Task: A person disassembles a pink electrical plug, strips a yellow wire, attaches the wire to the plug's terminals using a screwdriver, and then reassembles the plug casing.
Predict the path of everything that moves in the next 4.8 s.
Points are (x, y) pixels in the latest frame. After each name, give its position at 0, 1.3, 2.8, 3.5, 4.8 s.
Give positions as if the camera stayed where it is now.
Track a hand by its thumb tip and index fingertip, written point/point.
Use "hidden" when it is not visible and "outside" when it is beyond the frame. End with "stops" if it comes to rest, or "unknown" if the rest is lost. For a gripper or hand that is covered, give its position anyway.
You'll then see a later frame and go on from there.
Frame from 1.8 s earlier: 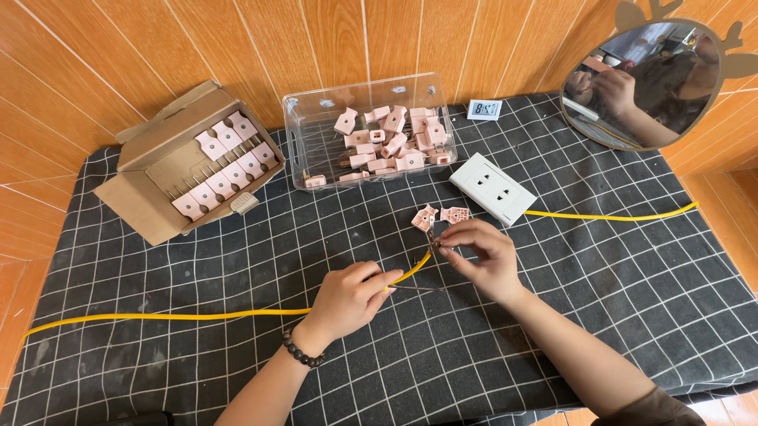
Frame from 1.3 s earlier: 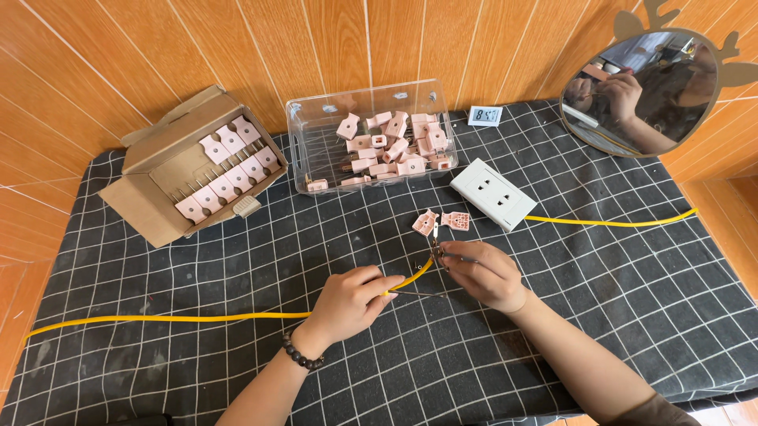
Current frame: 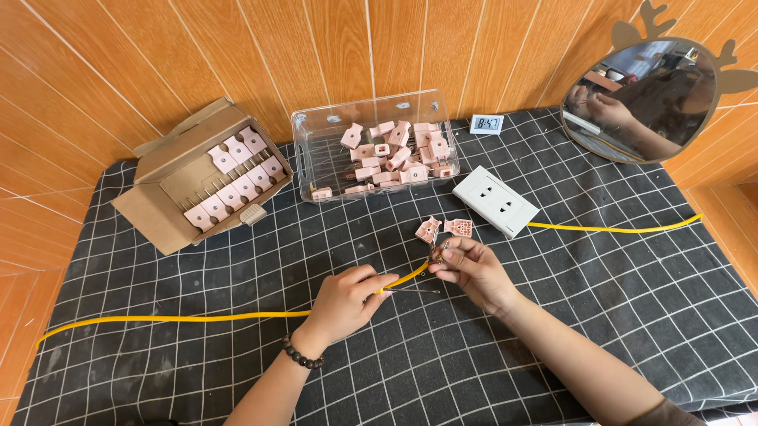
yellow cable: (240, 316) (237, 306) (239, 306) (238, 306) (226, 310)
yellow and blue screwdriver: (386, 290) (374, 270) (379, 276) (381, 276) (335, 245)
left hand: (386, 291)/(398, 279) (374, 274)/(380, 262) (373, 281)/(373, 266) (372, 286)/(389, 282) (332, 251)/(331, 241)
right hand: (445, 252)/(440, 249) (440, 250)/(434, 244) (433, 260)/(429, 256) (435, 258)/(431, 253) (422, 266)/(418, 260)

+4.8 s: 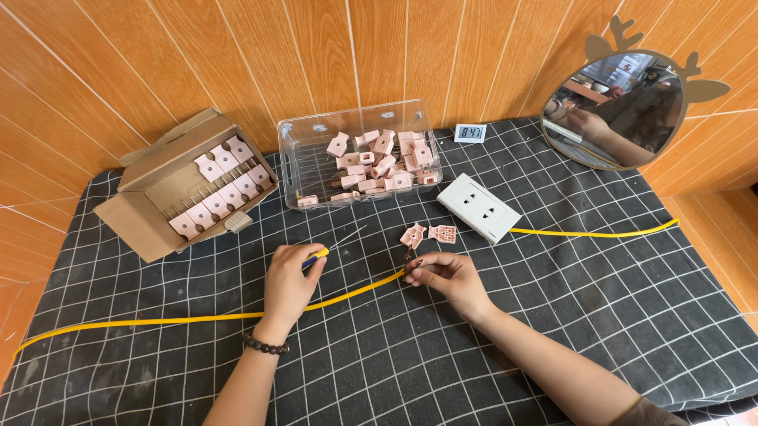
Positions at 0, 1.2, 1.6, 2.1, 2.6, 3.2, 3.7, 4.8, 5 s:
yellow cable: (216, 317) (227, 319) (227, 320) (226, 320) (229, 323) (230, 338) stops
pink plug casing base half: (444, 233) (446, 231) (437, 237) (439, 236) (441, 239) (427, 251) (423, 256) (417, 270) (417, 270)
left hand: (323, 258)/(322, 248) (376, 285)/(383, 271) (378, 289)/(385, 276) (380, 293)/(386, 274) (377, 292)/(391, 273) (382, 298)/(391, 275) (385, 296)/(388, 279) (407, 291)/(410, 281) (408, 290)/(411, 285)
right hand: (412, 272)/(408, 266) (448, 244)/(447, 223) (449, 247)/(436, 234) (432, 249)/(442, 220) (435, 244)/(426, 238) (419, 268)/(413, 246) (421, 264)/(408, 253) (416, 272)/(402, 277) (417, 273)/(402, 276)

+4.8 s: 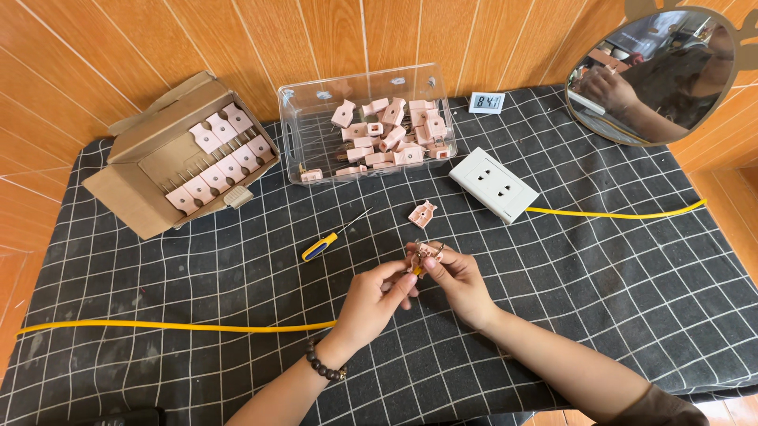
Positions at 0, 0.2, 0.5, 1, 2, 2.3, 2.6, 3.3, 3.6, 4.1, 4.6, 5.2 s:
yellow cable: (225, 328) (227, 327) (228, 326) (225, 329) (225, 330) (224, 341) (225, 345) (222, 349) (224, 349) (223, 351) (224, 347) (223, 323)
pink plug casing base half: (425, 256) (425, 256) (427, 263) (427, 265) (419, 267) (413, 279) (410, 281) (410, 285) (410, 287) (409, 289) (409, 283) (422, 262)
left hand: (413, 276)/(417, 266) (415, 275)/(418, 270) (421, 282)/(422, 273) (417, 279)/(419, 289) (394, 266)/(396, 250) (403, 274)/(407, 269) (405, 272)/(409, 270) (408, 271)/(409, 266) (410, 273)/(411, 270) (409, 277)/(411, 274) (414, 280)/(417, 265) (410, 286)/(410, 267)
right hand: (424, 258)/(409, 262) (424, 259)/(409, 262) (422, 265)/(409, 264) (419, 270)/(405, 256) (405, 273)/(397, 262) (401, 286)/(395, 281) (392, 290)/(390, 296) (396, 292)/(400, 303) (397, 293)/(403, 306) (392, 293)/(401, 311) (400, 289)/(405, 302) (416, 264)/(410, 271)

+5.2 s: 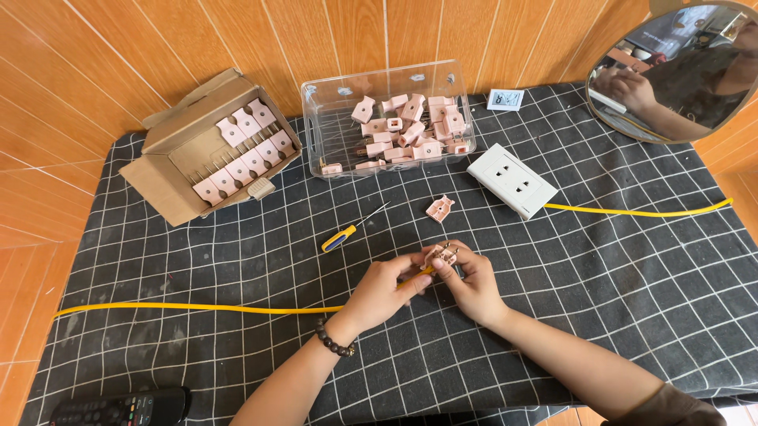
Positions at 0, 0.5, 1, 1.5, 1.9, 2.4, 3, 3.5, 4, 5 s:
yellow cable: (249, 309) (250, 313) (253, 314) (251, 321) stops
pink plug casing base half: (441, 256) (441, 257) (438, 257) (434, 255) (432, 256) (433, 256) (433, 259) (431, 273) (427, 275) (437, 269)
pink plug casing cover half: (439, 208) (439, 208) (439, 208) (443, 207) (397, 231) (384, 238) (404, 248) (427, 270) (423, 272) (435, 266)
left hand: (428, 279)/(428, 261) (437, 274)/(439, 282) (416, 264)/(409, 287) (438, 219)/(448, 209) (396, 237)/(398, 229) (381, 260)/(386, 245) (407, 266)/(408, 244) (431, 292)/(435, 271) (423, 290)/(428, 272) (434, 287)/(442, 273)
right hand: (434, 257)/(429, 264) (436, 261)/(426, 268) (434, 256)/(422, 258) (430, 252)/(418, 255) (427, 254)/(416, 256) (427, 254)/(416, 256) (425, 258)/(415, 259) (424, 268)/(418, 270) (419, 272)/(410, 269) (421, 273)/(421, 270)

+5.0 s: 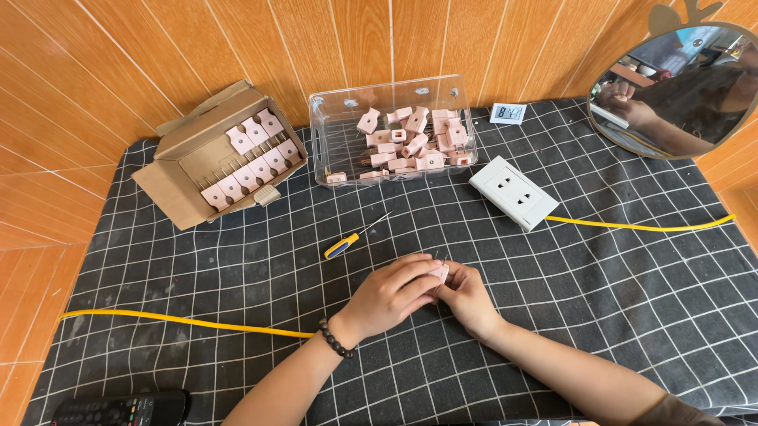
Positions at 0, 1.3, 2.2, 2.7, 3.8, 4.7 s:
pink plug casing base half: (439, 276) (426, 304) (412, 378) (416, 358) (439, 262) (426, 269)
pink plug casing cover half: (437, 272) (427, 296) (412, 379) (416, 359) (439, 259) (426, 266)
left hand: (436, 294)/(444, 280) (429, 308)/(440, 281) (421, 284)/(444, 268) (389, 267)/(400, 255) (405, 259)/(411, 258) (424, 274)/(424, 265)
right hand: (424, 280)/(423, 277) (409, 310)/(405, 295) (403, 367)/(389, 361) (421, 357)/(395, 343) (421, 268)/(418, 251) (419, 282)/(418, 245)

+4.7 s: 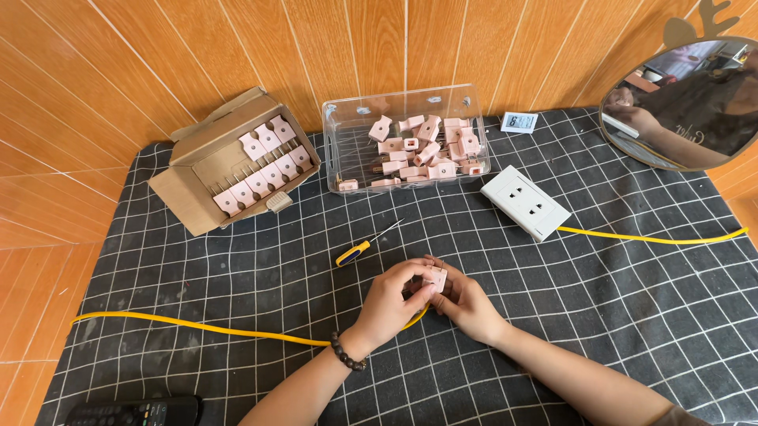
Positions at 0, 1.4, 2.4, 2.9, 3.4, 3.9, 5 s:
yellow cable: (258, 334) (294, 362) (276, 351) (270, 350) (267, 348) (269, 349) (276, 311)
yellow and blue screwdriver: (365, 244) (365, 244) (365, 244) (365, 244) (365, 244) (365, 244) (417, 259)
pink plug casing base half: (435, 280) (419, 302) (424, 296) (424, 296) (422, 296) (423, 294) (470, 240)
pink plug casing cover half: (435, 278) (419, 300) (424, 295) (424, 295) (422, 295) (423, 293) (470, 238)
assembled pink plug: (347, 185) hidden (330, 160) (237, 157) stops
small black screw: hidden (421, 306) (424, 301) (424, 300) (422, 301) (423, 299) (470, 241)
left hand: (433, 286)/(433, 277) (382, 167)/(384, 162) (329, 162)/(325, 141) (234, 164)/(226, 153) (230, 161)/(222, 154) (249, 174)/(253, 165) (415, 270)/(418, 253)
right hand: (427, 293)/(426, 255) (418, 317)/(406, 296) (423, 309)/(409, 283) (421, 308)/(408, 284) (421, 309)/(409, 287) (421, 309)/(410, 286) (465, 246)/(456, 228)

